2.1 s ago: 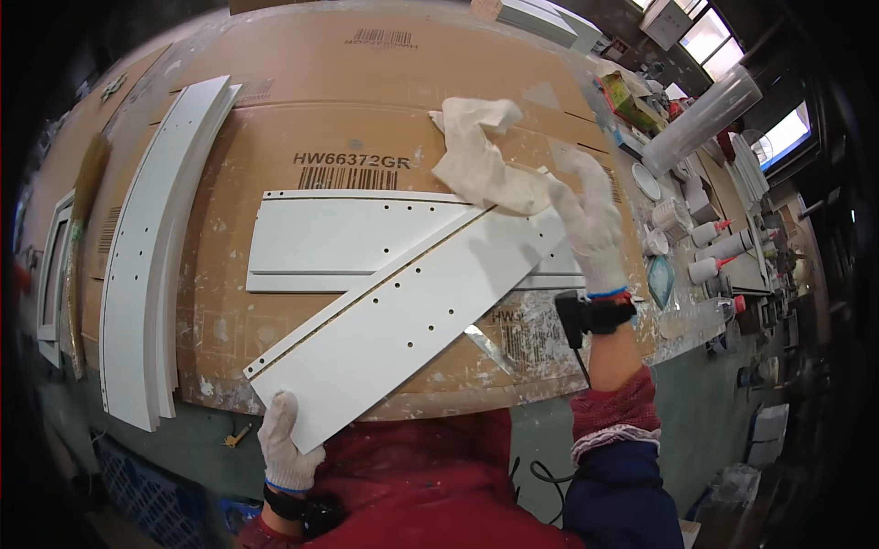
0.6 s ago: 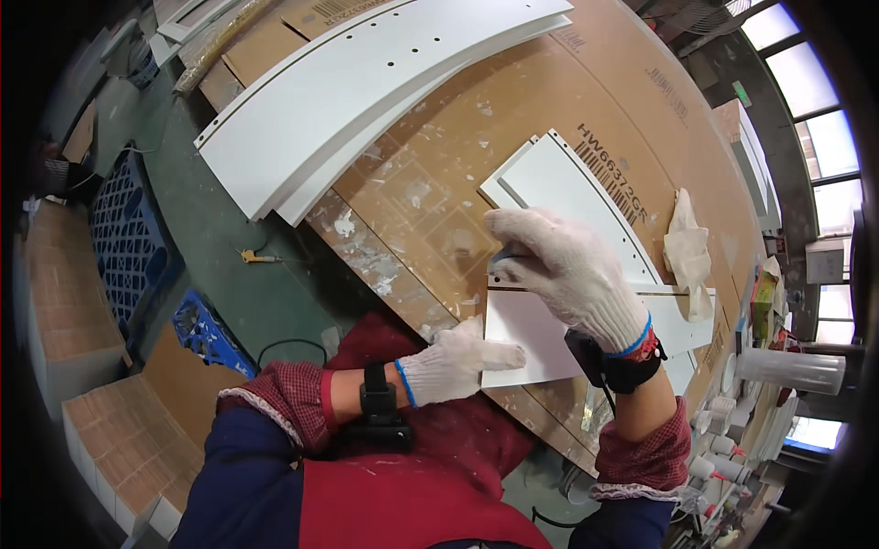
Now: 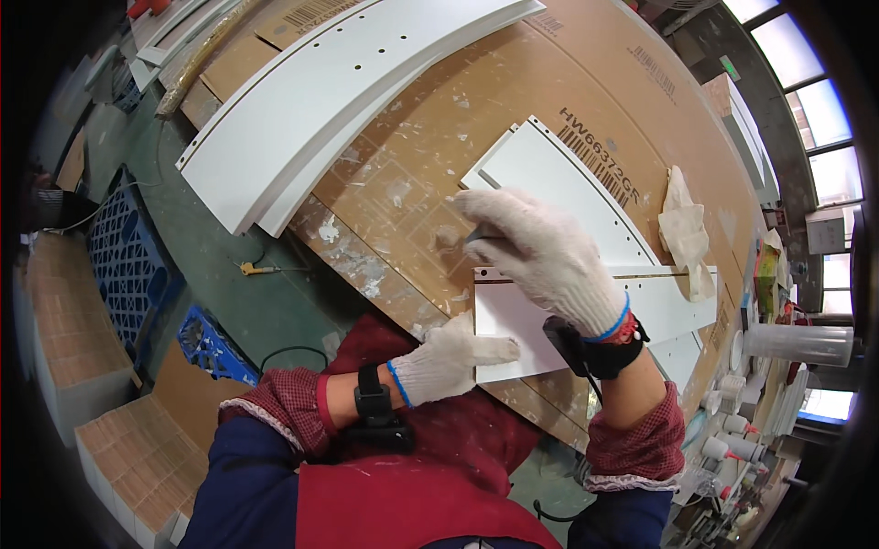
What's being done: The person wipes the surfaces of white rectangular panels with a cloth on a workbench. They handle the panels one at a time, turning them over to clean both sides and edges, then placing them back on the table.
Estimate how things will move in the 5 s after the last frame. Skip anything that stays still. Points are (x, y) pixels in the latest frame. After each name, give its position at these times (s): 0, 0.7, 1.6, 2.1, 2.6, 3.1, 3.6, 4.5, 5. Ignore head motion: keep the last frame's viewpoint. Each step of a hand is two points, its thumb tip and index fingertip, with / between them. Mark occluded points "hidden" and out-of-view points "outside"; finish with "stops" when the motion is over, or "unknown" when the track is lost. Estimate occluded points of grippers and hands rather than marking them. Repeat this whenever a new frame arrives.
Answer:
white drilled panel: (625, 310) (617, 311) (606, 313) (593, 316) (608, 322) (612, 313) (626, 317) (611, 312) (607, 312)
small blue sanding block: (482, 235) (457, 276) (465, 248) (638, 251) (682, 380) (662, 385) (552, 300) (510, 268) (511, 269)
left hand: (505, 365)/(520, 343) (485, 361)/(517, 353) (488, 360)/(515, 355) (493, 373)/(511, 328) (450, 348)/(491, 330) (496, 367)/(533, 353) (496, 369)/(538, 352) (509, 376)/(548, 355) unknown
right hand: (482, 245)/(478, 217) (469, 275)/(461, 240) (468, 245)/(470, 217) (671, 259)/(654, 232) (678, 388)/(676, 368) (661, 390)/(658, 368) (555, 314)/(571, 278) (517, 282)/(523, 245) (518, 283)/(520, 247)

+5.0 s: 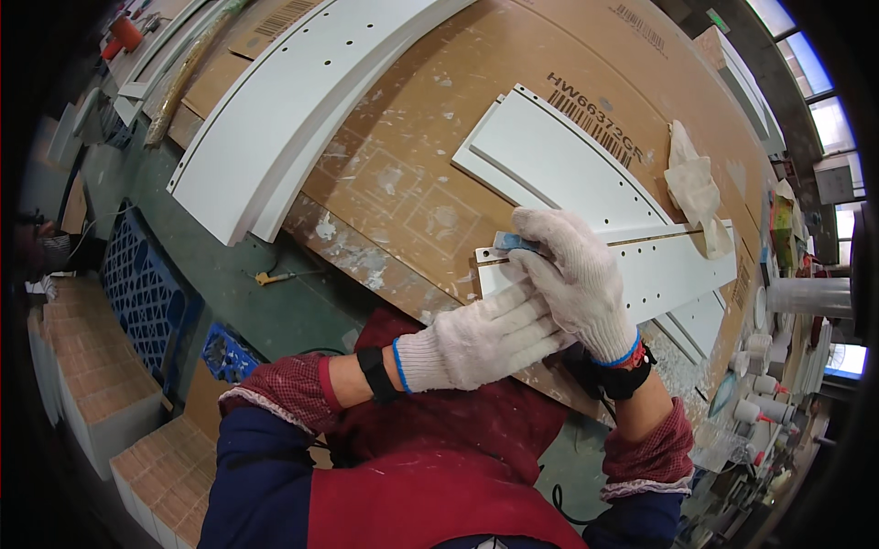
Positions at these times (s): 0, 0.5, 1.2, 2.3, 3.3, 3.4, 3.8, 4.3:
white drilled panel: (622, 278) (617, 279) (620, 281) (583, 258) (561, 228) (542, 222) (511, 211) (492, 210)
cream wiping cloth: (692, 185) (692, 185) (692, 185) (692, 185) (692, 185) (692, 185) (670, 114) (649, 160)
small blue sanding block: (515, 243) (559, 229) (558, 231) (692, 376) (624, 380) (617, 381) stops
right hand: (525, 257)/(522, 219) (560, 242)/(565, 207) (558, 245)/(567, 209) (682, 383)/(691, 371) (707, 265)/(733, 242) (694, 221)/(720, 198) (654, 166)/(668, 117) (642, 155)/(647, 129)

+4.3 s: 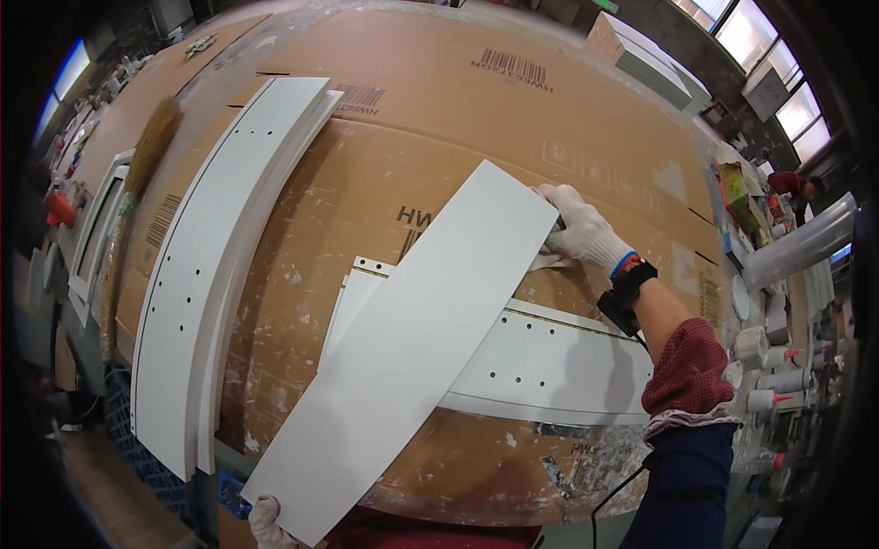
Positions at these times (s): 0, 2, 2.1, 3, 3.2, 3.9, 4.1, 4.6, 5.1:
white drilled panel: (419, 340) (441, 356) (441, 357) (418, 359) (395, 381) (356, 425) (359, 424) (369, 416) (387, 413)
cream wiping cloth: (552, 247) (573, 208) (553, 211) (277, 487) (309, 486) (296, 536) (449, 338) (281, 523) (511, 321)
left hand: (269, 498)/(275, 479) (282, 485)/(285, 472) (283, 482)/(287, 472) (233, 464)/(285, 437) (237, 455)/(286, 431) (249, 465)/(302, 443) (285, 483)/(309, 447) (331, 504)/(336, 472) (332, 490)/(350, 454)
right hand: (545, 241)/(545, 202) (600, 206)/(600, 171) (585, 229)/(580, 187) (327, 486)/(288, 464) (364, 459)/(337, 427) (352, 523)/(302, 491) (468, 350)/(454, 291) (320, 525)/(272, 516) (534, 356)/(511, 302)

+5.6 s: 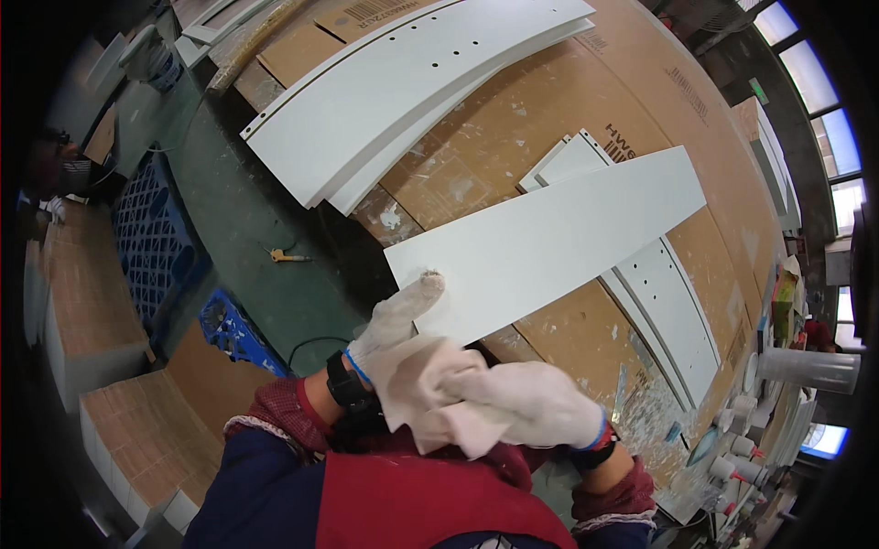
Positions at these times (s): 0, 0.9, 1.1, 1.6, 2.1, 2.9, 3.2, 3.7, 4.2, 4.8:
white drilled panel: (563, 240) (584, 243) (584, 244) (579, 249) (578, 249) (583, 253) (582, 258) (583, 257) (580, 263) (600, 247)
cream wiping cloth: (433, 391) (700, 265) stops
metal scraper blade: (619, 391) (621, 375) (607, 379) (620, 332) (599, 280) (540, 345) (490, 407) (463, 428) (500, 407) (538, 312)
left hand: (430, 275)/(459, 272) (489, 333)/(508, 327) (492, 338)/(508, 334) (479, 326)/(495, 315) (476, 331)/(488, 330) (486, 326)/(501, 321) (492, 326)/(513, 329) (492, 323)/(514, 326) (491, 356)/(504, 335) (493, 388)/(516, 371)
right hand: (487, 415)/(459, 380) (614, 389)/(633, 374) (603, 392)/(615, 383) (619, 351)/(623, 334) (603, 302)/(601, 280) (545, 371)/(542, 348) (509, 414)/(502, 400) (491, 427)/(483, 419) (521, 422)/(513, 408) (505, 307)/(492, 288)

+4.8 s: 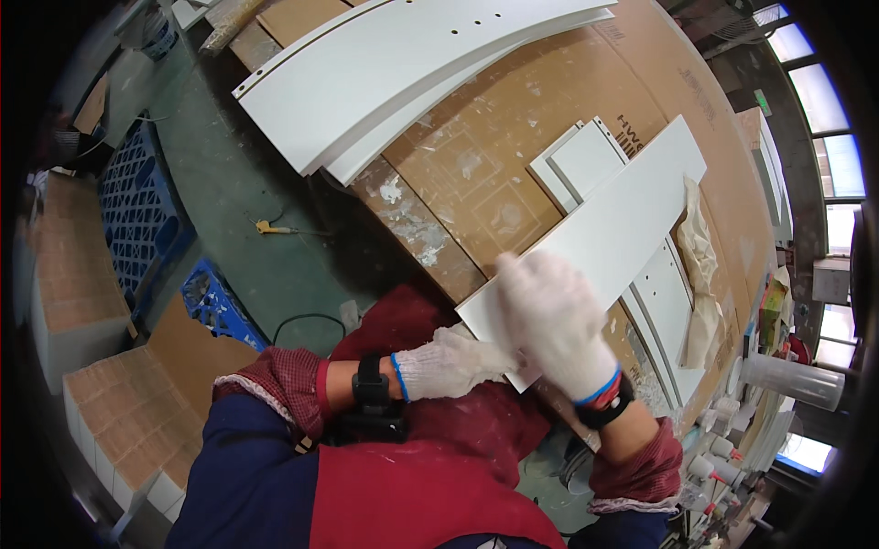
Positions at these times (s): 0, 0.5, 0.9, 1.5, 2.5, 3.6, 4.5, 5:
white drilled panel: (611, 240) (574, 238) (575, 232) (548, 223) (561, 226) (591, 225) (564, 178) (561, 206)
metal scraper blade: (540, 305) (570, 221) (571, 181) hidden (704, 232) (705, 245) stops
left hand: (491, 376)/(517, 360) (422, 346)/(436, 314) (387, 313)/(393, 285) (332, 334)/(331, 312) (311, 282)/(318, 264) (394, 278)/(411, 252) (407, 288)/(419, 262) (375, 276)/(408, 248)
right hand: (515, 294)/(503, 273) (585, 244)/(575, 235) (597, 194)/(588, 190) (684, 226)/(680, 210) (706, 250)/(717, 230) (419, 414)/(400, 369) (503, 386)/(491, 365) (509, 383)/(500, 363)

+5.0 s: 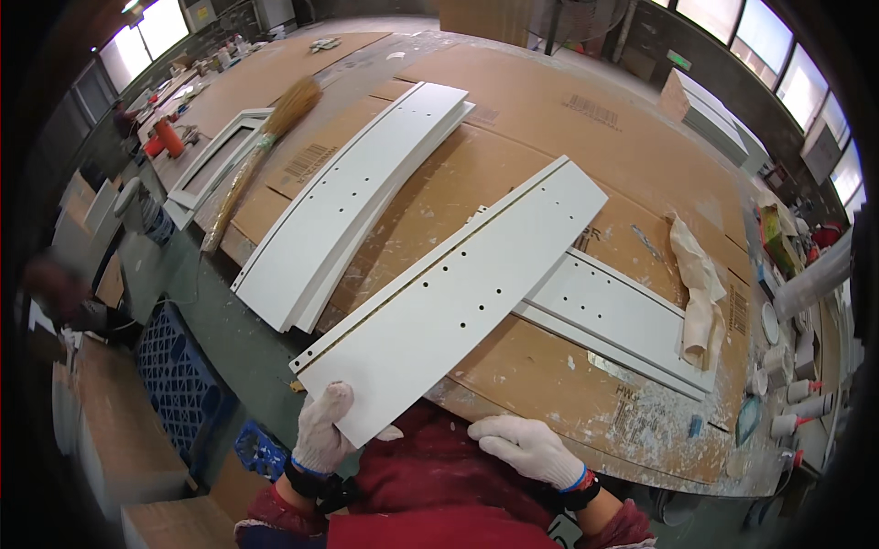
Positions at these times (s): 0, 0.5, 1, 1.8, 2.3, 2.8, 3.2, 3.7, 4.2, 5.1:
white drilled panel: (460, 295) (346, 213) (333, 201) (341, 206) stops
white drilled panel: (577, 288) (577, 288) (577, 288) (577, 288) (577, 288) (577, 288) (577, 288) (590, 296) (566, 280) (554, 260)
left hand: (334, 384)/(362, 365) (229, 320)/(266, 297) (249, 288)/(272, 275) (289, 319)/(297, 339) (297, 322)/(297, 329) (355, 396)/(364, 400) (440, 320)/(425, 284) (480, 283)/(459, 260) (492, 317)/(472, 260) (487, 312)/(471, 264)
right hand: (484, 444)/(475, 432) (488, 444)/(479, 433) (491, 445)/(481, 434) (385, 288)/(390, 222) (267, 302)/(263, 250) (352, 259)/(350, 257) (606, 298)/(620, 274) (685, 356)/(700, 349) (455, 185)/(453, 135) (554, 155)/(560, 158)

